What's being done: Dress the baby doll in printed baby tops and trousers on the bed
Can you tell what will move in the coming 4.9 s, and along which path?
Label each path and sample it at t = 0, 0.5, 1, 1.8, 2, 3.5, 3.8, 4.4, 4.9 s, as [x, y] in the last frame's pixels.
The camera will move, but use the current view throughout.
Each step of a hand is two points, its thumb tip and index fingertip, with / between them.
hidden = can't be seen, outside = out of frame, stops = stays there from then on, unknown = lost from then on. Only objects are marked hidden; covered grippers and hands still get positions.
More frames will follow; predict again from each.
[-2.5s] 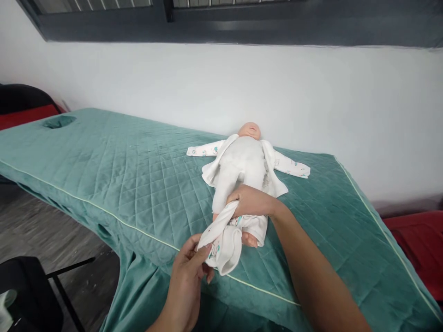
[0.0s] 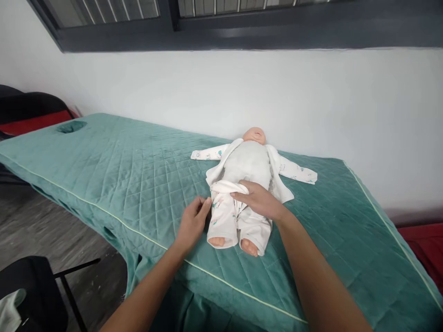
white printed baby trousers: [237, 217] [238, 215] [237, 216] [239, 220] [239, 220] [238, 225] [238, 223] [240, 211] [241, 209]
white printed baby top: [223, 162] [223, 162] [221, 160] [217, 156] [216, 158] [219, 148] stops
left hand: [212, 198]/[208, 211] [216, 201]/[212, 212] [209, 170]/[209, 170] [203, 156]/[203, 155] [199, 161]/[198, 155] [225, 199]/[227, 195] [228, 189]/[222, 189] [224, 167]/[218, 172] [225, 175]/[223, 176]
right hand: [231, 191]/[233, 194] [231, 189]/[235, 193] [231, 186]/[236, 191] [271, 165]/[270, 168] [284, 173]/[287, 173] [243, 180]/[244, 188] [231, 194]/[244, 199] [261, 174]/[265, 183] [276, 168]/[277, 166]

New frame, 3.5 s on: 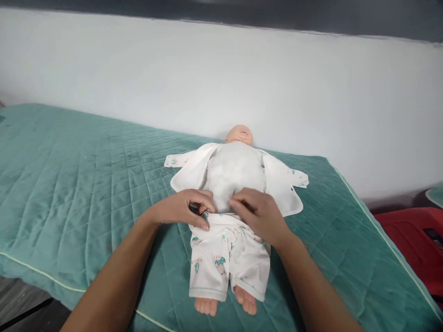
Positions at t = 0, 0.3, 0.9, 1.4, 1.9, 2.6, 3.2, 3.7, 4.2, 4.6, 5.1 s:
white printed baby trousers: [230, 254] [230, 253] [231, 233] [231, 229] [230, 229] [233, 231] [233, 234] [233, 233] [234, 231] stops
left hand: [211, 228]/[213, 219] [215, 215]/[206, 212] [208, 181]/[200, 186] [210, 190]/[207, 190] [205, 198]/[211, 196] [204, 195]/[209, 197] [208, 192]/[208, 193] [211, 193]/[219, 188] [211, 187]/[210, 185] [208, 182]/[205, 182] [214, 176]/[208, 174]
right hand: [233, 199]/[235, 208] [220, 223]/[237, 226] [256, 190]/[260, 198] [272, 180]/[272, 176] [267, 182]/[268, 175] [260, 184]/[261, 181] [258, 197]/[260, 188] [252, 196]/[250, 185] [256, 190]/[256, 187] [259, 191]/[262, 188] [262, 185]/[263, 182]

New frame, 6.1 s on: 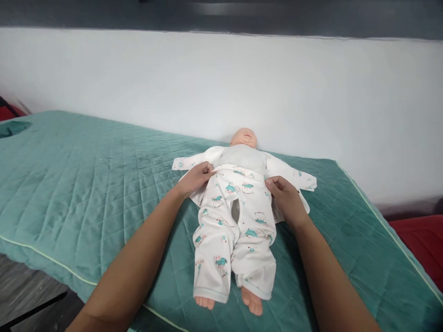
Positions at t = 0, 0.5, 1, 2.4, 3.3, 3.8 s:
left hand: [218, 172]/[210, 174] [217, 178]/[217, 178] [215, 187]/[218, 177] [220, 184]/[221, 180] [219, 178]/[225, 181] [215, 163]/[218, 161]
right hand: [265, 181]/[267, 186] [260, 199]/[262, 194] [260, 197]/[262, 196] [258, 190]/[261, 192] [260, 189]/[258, 182] [264, 184]/[269, 179]

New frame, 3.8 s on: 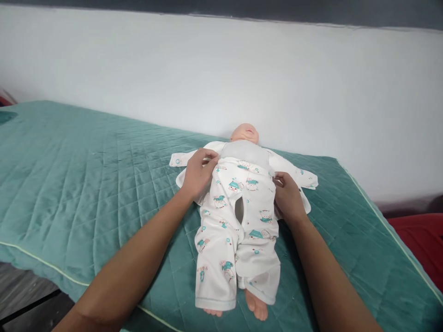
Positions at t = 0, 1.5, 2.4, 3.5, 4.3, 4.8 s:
left hand: [215, 159]/[218, 157] [231, 170]/[235, 163] [235, 153]/[228, 152] [222, 157]/[217, 165] unknown
right hand: [266, 181]/[270, 176] [263, 177]/[265, 167] [257, 164]/[267, 171] [266, 171]/[270, 178] [264, 183]/[263, 183] [263, 186]/[265, 181]

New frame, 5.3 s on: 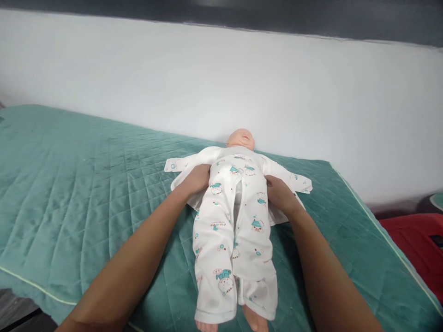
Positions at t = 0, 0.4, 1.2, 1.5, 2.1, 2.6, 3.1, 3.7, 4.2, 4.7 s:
white printed baby trousers: [235, 229] [232, 230] [237, 232] [239, 231] [238, 234] [236, 231] [234, 229] [232, 227] [232, 228] [234, 218]
left hand: [217, 176]/[217, 178] [220, 180]/[224, 175] [227, 170]/[221, 175] [229, 167]/[223, 174] [225, 170]/[224, 170] [224, 170]/[221, 173] [220, 169]/[215, 172] [216, 155]/[221, 156] [230, 162]/[227, 161] [225, 150]/[221, 154]
right hand: [261, 188]/[258, 187] [260, 188]/[255, 185] [256, 179]/[258, 176] [254, 181]/[253, 179] [254, 179]/[251, 171] [255, 174]/[252, 167] [260, 175]/[256, 170] [260, 167]/[259, 166] [253, 168]/[256, 169] [249, 154]/[255, 164]

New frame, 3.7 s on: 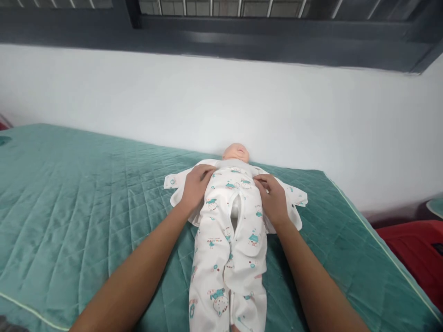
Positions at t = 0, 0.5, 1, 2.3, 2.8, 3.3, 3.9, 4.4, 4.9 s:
white printed baby trousers: [230, 242] [230, 242] [232, 232] [235, 231] [231, 228] [229, 229] [228, 232] stops
left hand: [213, 170]/[217, 170] [226, 176]/[223, 175] [222, 164]/[218, 168] [219, 162]/[221, 162] [213, 168]/[221, 167] [198, 196]/[202, 192] [205, 224]/[198, 236] [207, 273]/[202, 271] [210, 289]/[220, 284]
right hand: [255, 181]/[254, 179] [249, 181]/[252, 182] [244, 168]/[250, 177] [246, 164]/[249, 169] [253, 176]/[246, 169] [238, 196]/[235, 189] [233, 198]/[236, 203] [233, 200]/[237, 199] [233, 200]/[235, 195]

